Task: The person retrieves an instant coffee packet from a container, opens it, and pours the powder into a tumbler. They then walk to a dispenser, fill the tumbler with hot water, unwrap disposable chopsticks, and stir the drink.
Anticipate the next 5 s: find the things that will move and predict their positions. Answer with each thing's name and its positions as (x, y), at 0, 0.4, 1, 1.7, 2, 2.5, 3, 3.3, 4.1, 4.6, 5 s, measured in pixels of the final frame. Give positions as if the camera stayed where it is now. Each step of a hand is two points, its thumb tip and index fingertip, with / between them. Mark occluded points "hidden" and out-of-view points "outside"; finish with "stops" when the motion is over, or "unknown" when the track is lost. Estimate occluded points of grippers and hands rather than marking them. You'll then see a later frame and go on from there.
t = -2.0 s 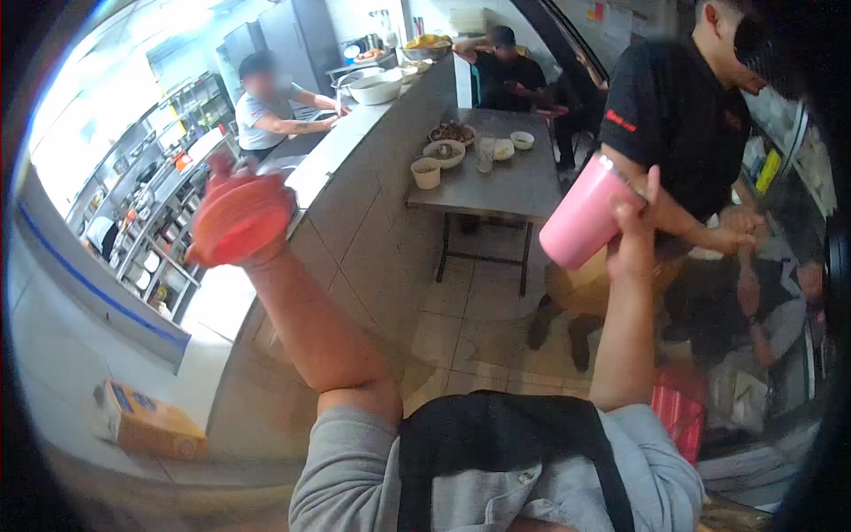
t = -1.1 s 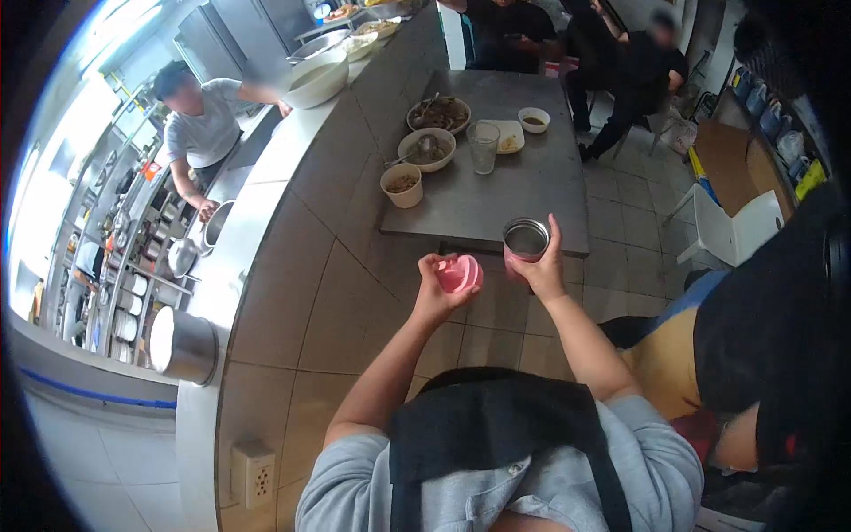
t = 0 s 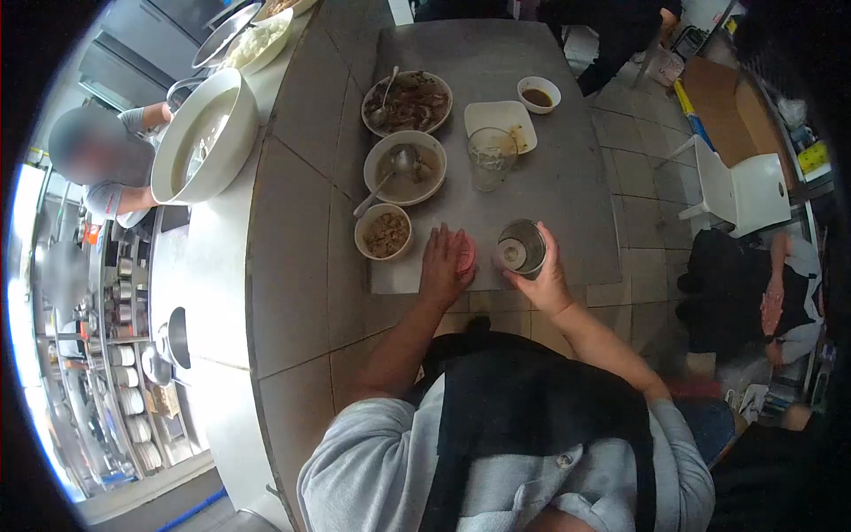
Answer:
left hand: (475, 265)/(462, 227) (479, 267)/(465, 226) (493, 313)/(486, 300) (489, 317)/(479, 318) (504, 303)/(493, 302) (579, 324)/(568, 316) (631, 338)/(623, 330) (654, 334)/(653, 331) (744, 381)/(746, 377) (739, 351)/(740, 343) (742, 347)/(745, 340)
right hand: (508, 270)/(538, 220) (506, 273)/(543, 220) (548, 317)/(575, 277) (557, 419)/(568, 415) (561, 422)/(569, 418) (647, 436)/(658, 429) (631, 502)/(632, 502) (584, 517)/(580, 521) (690, 442)/(689, 438) (724, 431)/(725, 430) (737, 436)/(736, 439)

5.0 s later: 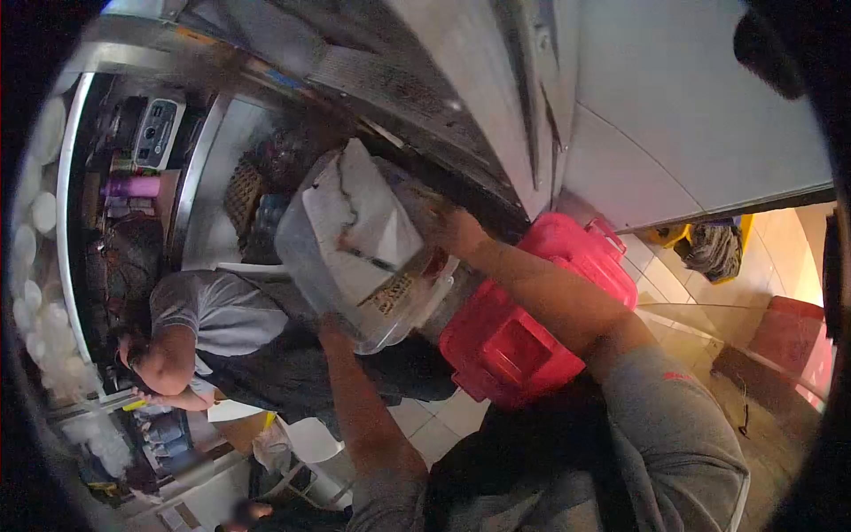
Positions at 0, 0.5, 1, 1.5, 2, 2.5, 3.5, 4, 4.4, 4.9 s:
clear plastic container lid: (364, 250) (362, 294) (422, 335) (452, 306) (556, 305) (592, 324) (591, 328) (588, 326) (543, 325) (378, 260)
clipboard with papers and pen: (362, 226) (364, 281) (456, 339) (478, 320) (588, 319) (623, 341) (635, 340) (629, 341) (578, 348) (378, 250)
brown and white instant coffee packet: hidden hidden hidden hidden hidden hidden hidden hidden (356, 286) (351, 434)
left hand: (351, 315)/(339, 310) (353, 366)/(344, 364) (424, 408)/(423, 411) (411, 405)/(421, 398) (402, 331)/(398, 326) (419, 244)/(412, 233) (353, 266)/(347, 268) (401, 286)/(397, 280) (337, 278)/(341, 283) (315, 428)/(319, 425)
right hand: (428, 234)/(427, 204) (466, 345)/(469, 324) (511, 350)/(513, 327) (540, 329)/(531, 291) (668, 326)/(658, 270) (686, 365)/(684, 322) (692, 358)/(691, 307) (689, 363)/(688, 310) (659, 372)/(655, 313) (408, 238)/(402, 209)

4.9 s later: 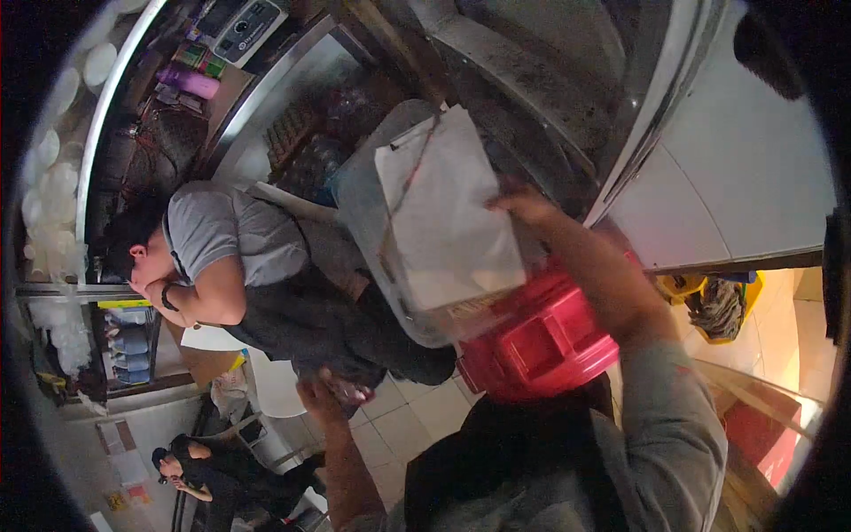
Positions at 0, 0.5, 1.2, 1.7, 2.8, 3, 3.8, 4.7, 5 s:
clear plastic container lid: (433, 223) (417, 208) (427, 212) (427, 212) hidden hidden hidden hidden hidden
clipboard with papers and pen: (448, 210) (424, 193) (433, 196) (433, 196) hidden hidden hidden hidden hidden
brown and white instant coffee packet: (346, 390) (464, 502) (524, 520) (523, 516) outside outside hidden hidden hidden
left hand: (310, 374)/(314, 372) (420, 498)/(424, 493) (514, 519)/(506, 519) (511, 522)/(505, 518) outside outside unknown
right hand: (487, 206)/(480, 182) (450, 181)/(449, 162) (471, 280)/(447, 254) (467, 326)/(439, 311) outside outside unknown

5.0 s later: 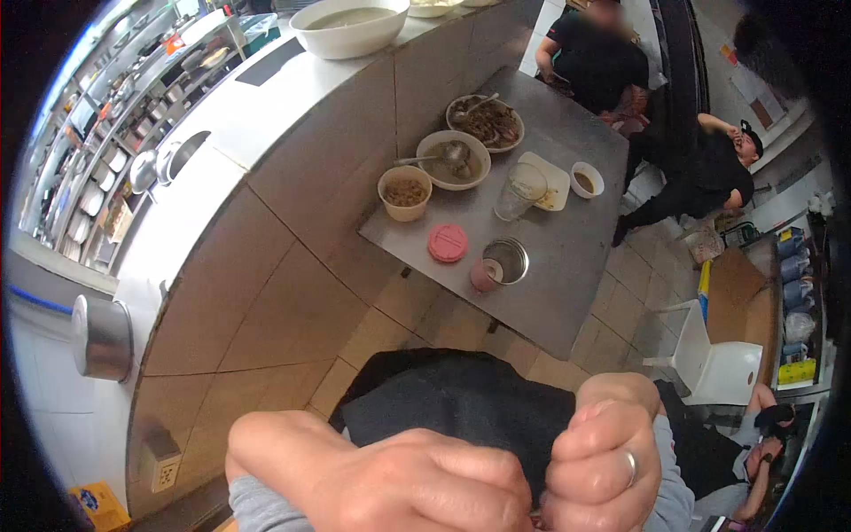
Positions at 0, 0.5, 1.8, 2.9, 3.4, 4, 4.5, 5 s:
brown and white instant coffee packet: (481, 420) (441, 307) (435, 211) (564, 235) (550, 245) (531, 260) (517, 254) (528, 258)
left hand: outside (456, 308)/(454, 288) (434, 180)/(428, 183) (562, 226)/(545, 218) (537, 233)/(524, 219) (492, 249)/(491, 234) (501, 259)/(501, 247) (482, 244)/(477, 231)
right hand: outside (477, 312)/(470, 296) (438, 148)/(444, 152) (567, 248)/(553, 241) (554, 256)/(546, 247) (547, 264)/(549, 249) (524, 258)/(523, 237) (537, 263)/(543, 248)

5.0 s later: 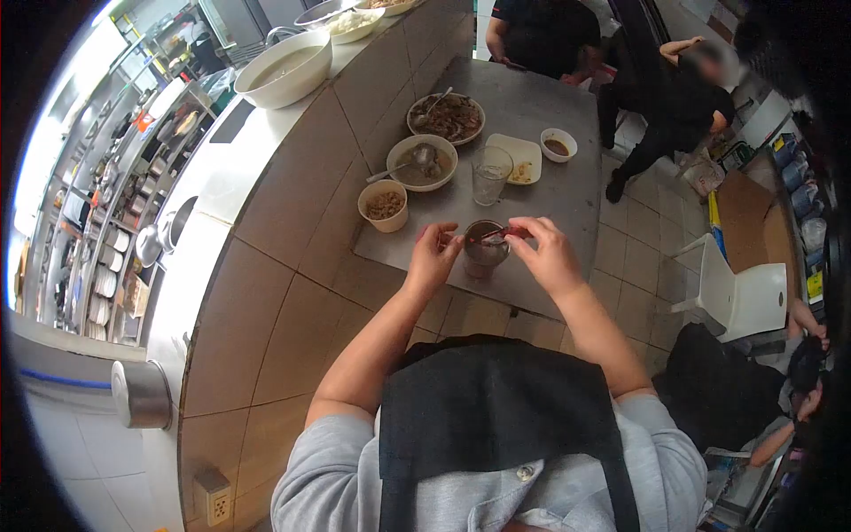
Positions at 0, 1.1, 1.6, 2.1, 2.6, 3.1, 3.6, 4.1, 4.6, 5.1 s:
brown and white instant coffee packet: (503, 235) (552, 245) (512, 292) (503, 289) (513, 307) (521, 308) (540, 272) (550, 269) stops
thin red stick sachet: hidden hidden (504, 279) (496, 289) (502, 313) (507, 314) (494, 305) (500, 308) (556, 303) (530, 311)
left hand: (459, 234)/(453, 223) (469, 298)/(461, 281) (528, 310)/(516, 250) (515, 312)/(497, 264) (522, 333)/(517, 299) (527, 333)/(527, 301) (509, 316)/(504, 275) (509, 330)/(500, 265) (479, 346)/(481, 321) (534, 320)/(532, 307)
right hand: (512, 238)/(515, 222) (563, 246)/(549, 254) (534, 283)/(514, 290) (557, 277)/(555, 269) (522, 278)/(524, 269) (524, 312)/(519, 297) (549, 252)/(560, 244) (510, 308)/(513, 303) (567, 291)/(574, 295) (546, 312)/(556, 306)

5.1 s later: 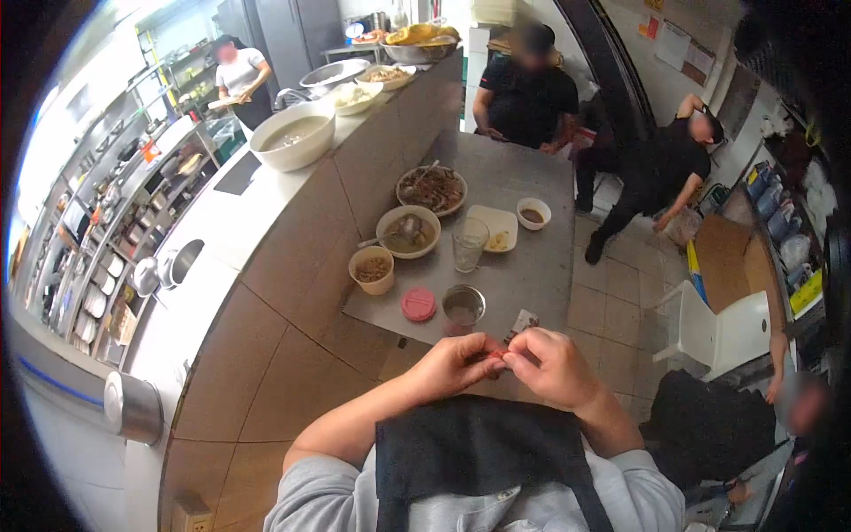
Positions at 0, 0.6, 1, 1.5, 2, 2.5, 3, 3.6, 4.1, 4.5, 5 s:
thin red stick sachet: (496, 356) hidden hidden hidden hidden hidden hidden hidden (470, 344) (482, 354) (457, 327)
left hand: (500, 365)/(499, 355) outside/(521, 531) outside outside outside outside outside outside (459, 347)/(460, 346) (473, 349)/(476, 353) (451, 321)/(460, 317)
right hand: (509, 356)/(517, 350) (509, 393)/(510, 385) (485, 390)/(486, 384) (475, 386)/(476, 379) (506, 384)/(506, 379) (513, 388)/(513, 385) (470, 395)/(469, 390) (472, 389)/(469, 385) (480, 372)/(470, 331) (493, 354)/(491, 345) (534, 318)/(528, 316)

